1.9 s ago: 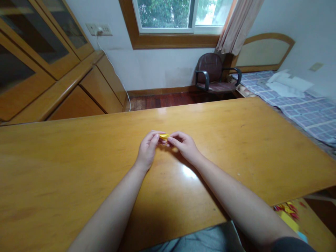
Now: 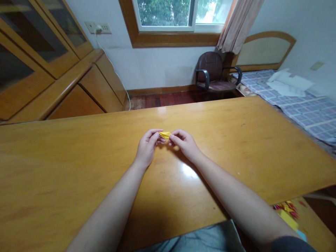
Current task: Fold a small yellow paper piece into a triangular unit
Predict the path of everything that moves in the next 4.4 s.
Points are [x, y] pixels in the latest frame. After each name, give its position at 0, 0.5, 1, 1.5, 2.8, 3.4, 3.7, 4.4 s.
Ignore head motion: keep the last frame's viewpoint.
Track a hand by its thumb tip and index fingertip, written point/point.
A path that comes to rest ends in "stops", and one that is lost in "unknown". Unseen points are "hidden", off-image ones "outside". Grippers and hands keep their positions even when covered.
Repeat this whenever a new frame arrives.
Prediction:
left hand: [159, 134]/[162, 132] [168, 140]/[167, 134] [169, 141]/[168, 136] [169, 141]/[169, 137] [167, 139]/[163, 136] [166, 140]/[165, 138] [167, 140]/[164, 138] [167, 140]/[166, 136]
right hand: [170, 136]/[171, 139] [172, 135]/[174, 139] [173, 135]/[173, 134] [171, 139]/[172, 140] [171, 137]/[171, 133] [169, 139]/[171, 135] [169, 140]/[170, 136] [170, 138]/[171, 132]

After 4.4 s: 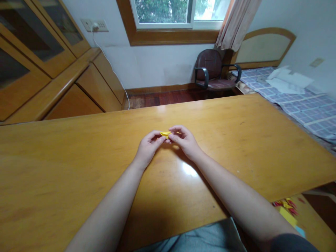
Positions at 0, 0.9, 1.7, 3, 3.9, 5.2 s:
small folded yellow paper: [165, 134] [165, 138] [167, 141] [167, 136] [166, 139] [166, 142]
right hand: [169, 137]/[170, 131] [168, 138]/[165, 136] [166, 139]/[166, 139] [167, 139]/[169, 139] [168, 138]/[169, 136] [167, 138]/[167, 139]

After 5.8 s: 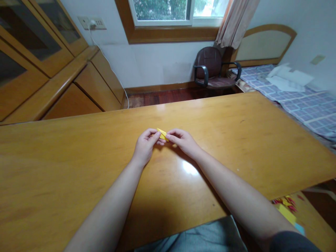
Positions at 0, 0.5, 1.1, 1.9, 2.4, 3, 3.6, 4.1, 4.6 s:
left hand: [162, 134]/[159, 134] [161, 135]/[157, 133] [164, 137]/[162, 135] [163, 137]/[163, 136] [164, 137]/[164, 136] [165, 137]/[166, 137] [164, 137]/[167, 137] [161, 133]/[163, 133] [164, 138]/[166, 140]
right hand: [166, 137]/[167, 139] [167, 137]/[169, 131] [167, 137]/[169, 132] [168, 136]/[167, 135] [168, 137]/[166, 137] [167, 136]/[168, 138] [166, 137]/[168, 138] [168, 133]/[168, 136] [170, 132]/[170, 132]

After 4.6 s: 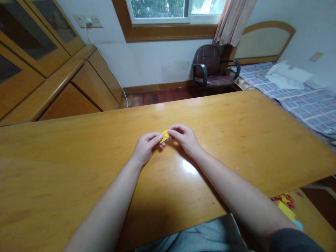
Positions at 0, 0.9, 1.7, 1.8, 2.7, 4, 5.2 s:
left hand: [163, 137]/[165, 139] [167, 137]/[168, 140] [166, 140]/[164, 131] [168, 142]/[166, 133] [163, 137]/[164, 134] stops
right hand: [169, 132]/[169, 131] [169, 132]/[171, 124] [170, 132]/[169, 131] [170, 132]/[169, 131] [167, 137]/[167, 139] stops

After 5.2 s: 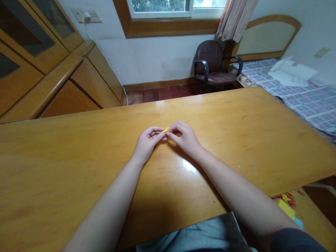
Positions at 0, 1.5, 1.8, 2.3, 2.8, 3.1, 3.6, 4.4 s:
right hand: [168, 133]/[169, 135] [168, 132]/[169, 134] [168, 133]/[169, 134] [166, 135]/[169, 128] [169, 132]/[172, 124] [168, 133]/[169, 127] stops

